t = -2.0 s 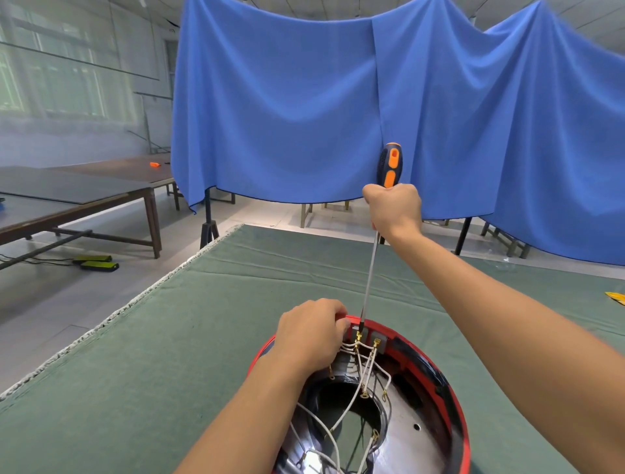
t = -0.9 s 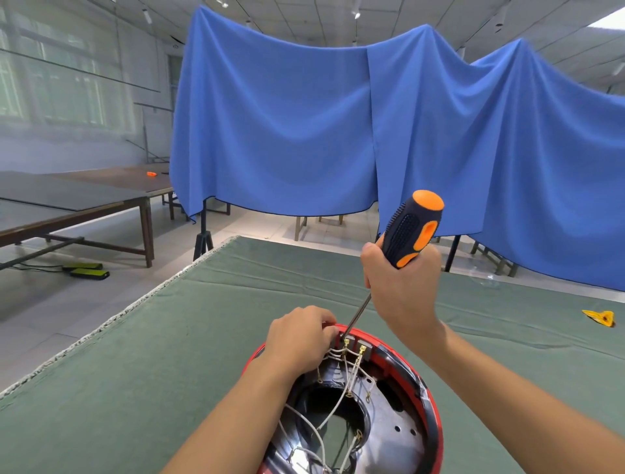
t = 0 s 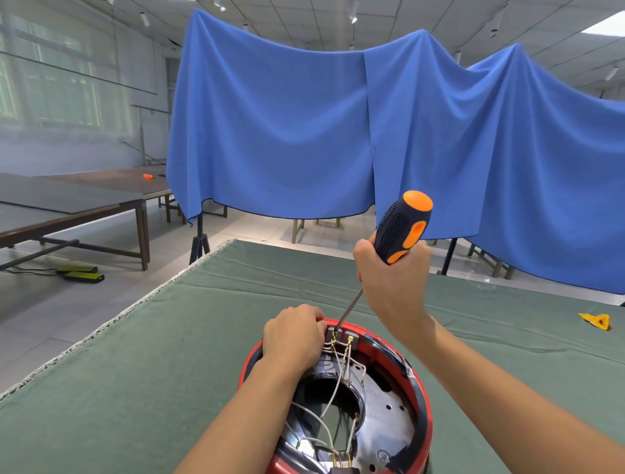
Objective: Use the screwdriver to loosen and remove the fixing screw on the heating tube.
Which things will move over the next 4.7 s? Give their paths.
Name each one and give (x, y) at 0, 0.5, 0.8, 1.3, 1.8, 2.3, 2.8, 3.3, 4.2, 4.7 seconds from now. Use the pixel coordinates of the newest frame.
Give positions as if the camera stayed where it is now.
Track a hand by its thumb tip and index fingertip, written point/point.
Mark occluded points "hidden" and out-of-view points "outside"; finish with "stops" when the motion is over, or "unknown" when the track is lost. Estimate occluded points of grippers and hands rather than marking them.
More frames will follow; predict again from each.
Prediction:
black and orange screwdriver: (390, 248) (384, 213) (376, 202) (361, 197) (397, 223) (397, 249) (388, 211) (392, 206) (421, 238) (394, 207)
right hand: (360, 242)/(367, 261) (359, 219)/(379, 231) (355, 207)/(375, 220) (346, 206)/(358, 215) (369, 224)/(387, 243) (364, 244)/(374, 264) (361, 219)/(383, 232) (372, 214)/(387, 221) (389, 237)/(396, 253) (370, 215)/(386, 227)

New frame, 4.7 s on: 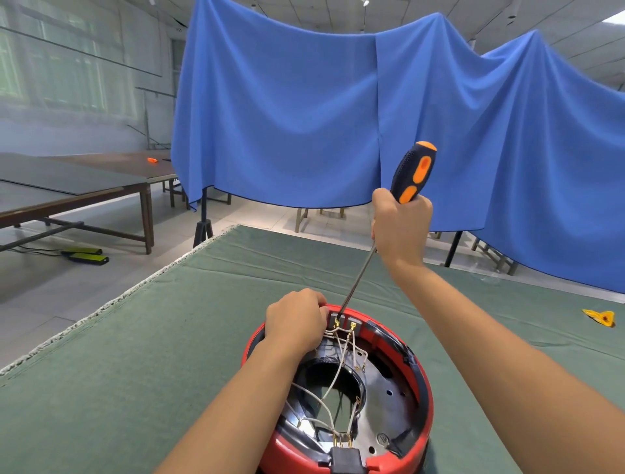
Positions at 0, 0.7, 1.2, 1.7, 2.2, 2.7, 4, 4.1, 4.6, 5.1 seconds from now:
black and orange screwdriver: (403, 193) (384, 193) (394, 201) (424, 199) (416, 198) (402, 223) (430, 207) (429, 208) (432, 212) (455, 209)
left hand: (324, 299)/(326, 301) (324, 298)/(325, 302) (323, 299)/(326, 302) (325, 299)/(327, 302) (325, 300)/(327, 302) (324, 299)/(326, 304) (325, 298)/(327, 299) (325, 298)/(327, 299) (324, 301)/(327, 302) (337, 312)/(351, 306)
right hand: (377, 200)/(394, 212) (370, 202)/(376, 207) (374, 212)/(380, 214) (396, 206)/(397, 212) (392, 205)/(397, 208) (378, 233)/(387, 237) (402, 212)/(408, 220) (404, 211)/(410, 220) (405, 218)/(414, 223) (423, 213)/(427, 229)

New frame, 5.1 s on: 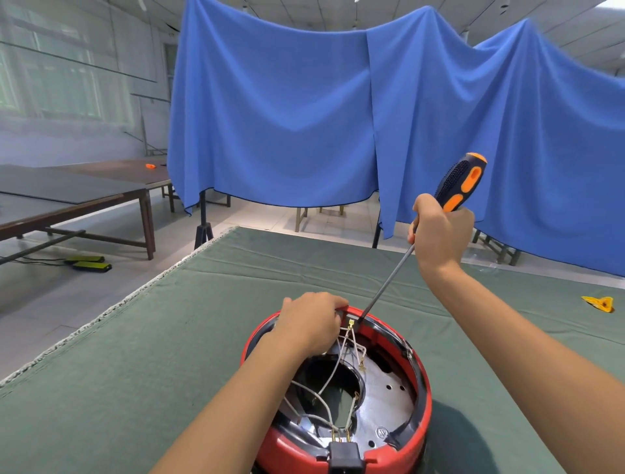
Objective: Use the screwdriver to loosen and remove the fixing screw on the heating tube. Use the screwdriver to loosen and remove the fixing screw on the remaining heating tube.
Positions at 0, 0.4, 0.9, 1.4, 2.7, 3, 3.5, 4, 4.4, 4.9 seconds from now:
black and orange screwdriver: (446, 201) (448, 205) (440, 210) (435, 204) (419, 179) (463, 197) (489, 286) (465, 291) (455, 295) (468, 280)
red and black round cooker body: (336, 395) (349, 403) (391, 395) (389, 393) (389, 393) (388, 398) (390, 405) (398, 394) (398, 394) (381, 386)
branched white wire with several brass terminals: (354, 341) (354, 341) (354, 341) (354, 341) (354, 341) (375, 359) (385, 366) (422, 284) (416, 287) (443, 277)
left hand: (335, 308)/(349, 301) (333, 310)/(344, 310) (339, 301)/(333, 307) (338, 297)/(332, 304) (337, 297)/(333, 303) (348, 308)/(355, 309) (360, 335)/(352, 340) (396, 278)/(402, 290) (397, 295)/(402, 306) (378, 314)/(368, 292)
right hand: (415, 206)/(419, 222) (415, 209)/(419, 226) (408, 211)/(421, 228) (402, 207)/(414, 222) (394, 191)/(406, 197) (432, 206)/(445, 218) (466, 259)/(455, 279) (430, 281)/(432, 279) (419, 299)/(424, 292) (448, 284)/(448, 284)

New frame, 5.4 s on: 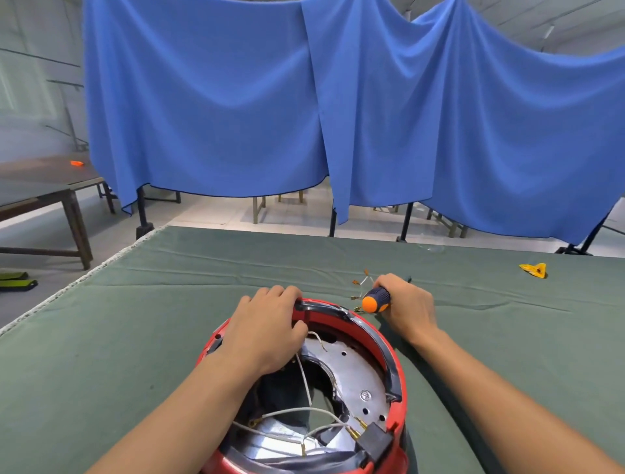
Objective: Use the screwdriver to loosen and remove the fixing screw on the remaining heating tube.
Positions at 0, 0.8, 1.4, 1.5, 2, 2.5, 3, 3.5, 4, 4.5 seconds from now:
black and orange screwdriver: (379, 297) (380, 260) (377, 201) (378, 210) (380, 256) (433, 303) (438, 330) (433, 240) (436, 233) (456, 269)
red and black round cooker body: (305, 396) (302, 402) (295, 417) (296, 418) (299, 424) stops
branched white wire with several brass terminals: (368, 280) (364, 314) stops
left hand: (301, 308)/(303, 286) (239, 325)/(240, 316) (237, 318)/(254, 298) (251, 312)/(268, 287) (261, 322)/(289, 290) (261, 327)/(285, 291) (261, 327)/(285, 291) (257, 327)/(285, 294) (262, 325)/(287, 289) (279, 334)/(298, 292)
right hand: (377, 298)/(375, 293) (353, 246)/(360, 254) (340, 204)/(338, 229) (340, 214)/(338, 237) (337, 247)/(339, 274) (385, 282)/(380, 303) (387, 306)/(377, 326) (400, 233)/(391, 260) (407, 225)/(406, 242) (419, 253)/(409, 278)

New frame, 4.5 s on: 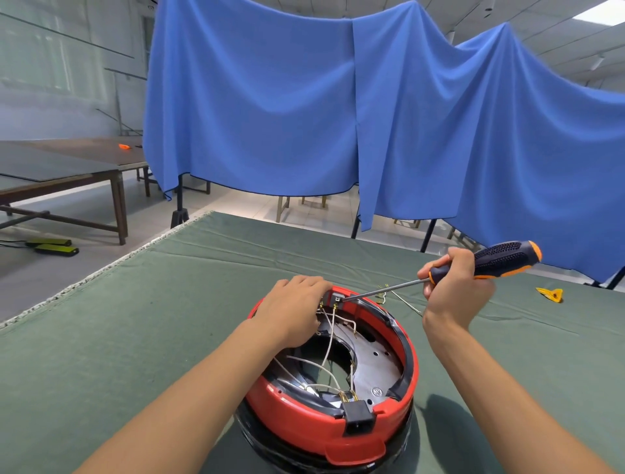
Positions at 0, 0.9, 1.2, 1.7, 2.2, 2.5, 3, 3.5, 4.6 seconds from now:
black and orange screwdriver: (475, 266) (458, 232) (450, 222) (471, 254) (455, 251) (450, 225) (438, 207) (457, 231) (435, 242)
left hand: (315, 307)/(334, 276) (325, 279)/(338, 278) (326, 278)/(338, 276) (324, 280)/(338, 275) stops
right hand: (445, 251)/(434, 269) (433, 225)/(428, 241) (425, 220)/(423, 231) (444, 241)/(434, 260) (422, 236)/(420, 250) (418, 222)/(420, 238) (414, 207)/(420, 222) (430, 224)/(426, 240) (413, 238)/(409, 250)

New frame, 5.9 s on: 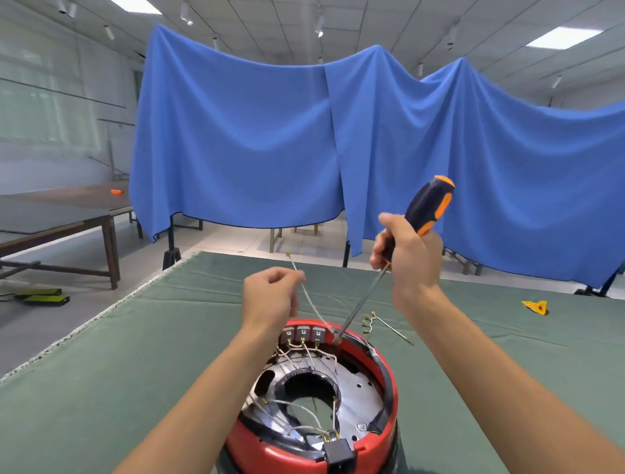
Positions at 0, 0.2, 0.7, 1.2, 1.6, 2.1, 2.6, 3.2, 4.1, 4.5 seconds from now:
black and orange screwdriver: (415, 225) (373, 174) (341, 252) (372, 294) (379, 318) (413, 248) (430, 260) (423, 298) (411, 282) (383, 249)
single white wire with brass ends: (308, 296) (318, 262) (302, 269) (358, 305) (365, 327) (375, 337) (375, 337) (375, 337) (375, 337) hidden
left hand: (301, 275)/(306, 286) (306, 245)/(308, 252) (300, 261)/(307, 270) (300, 311)/(297, 308) (281, 317)/(293, 308) (285, 319)/(299, 313) (287, 326)/(302, 310) (285, 326)/(293, 313) (286, 325)/(294, 302) (287, 325)/(298, 303)
right hand: (381, 215)/(384, 235) (336, 170)/(351, 188) (314, 272)/(329, 277) (369, 309)/(381, 305) (375, 329)/(386, 331) (389, 236)/(410, 268) (404, 245)/(391, 265) (403, 283)/(387, 299) (391, 271)/(376, 286) (358, 233)/(357, 234)

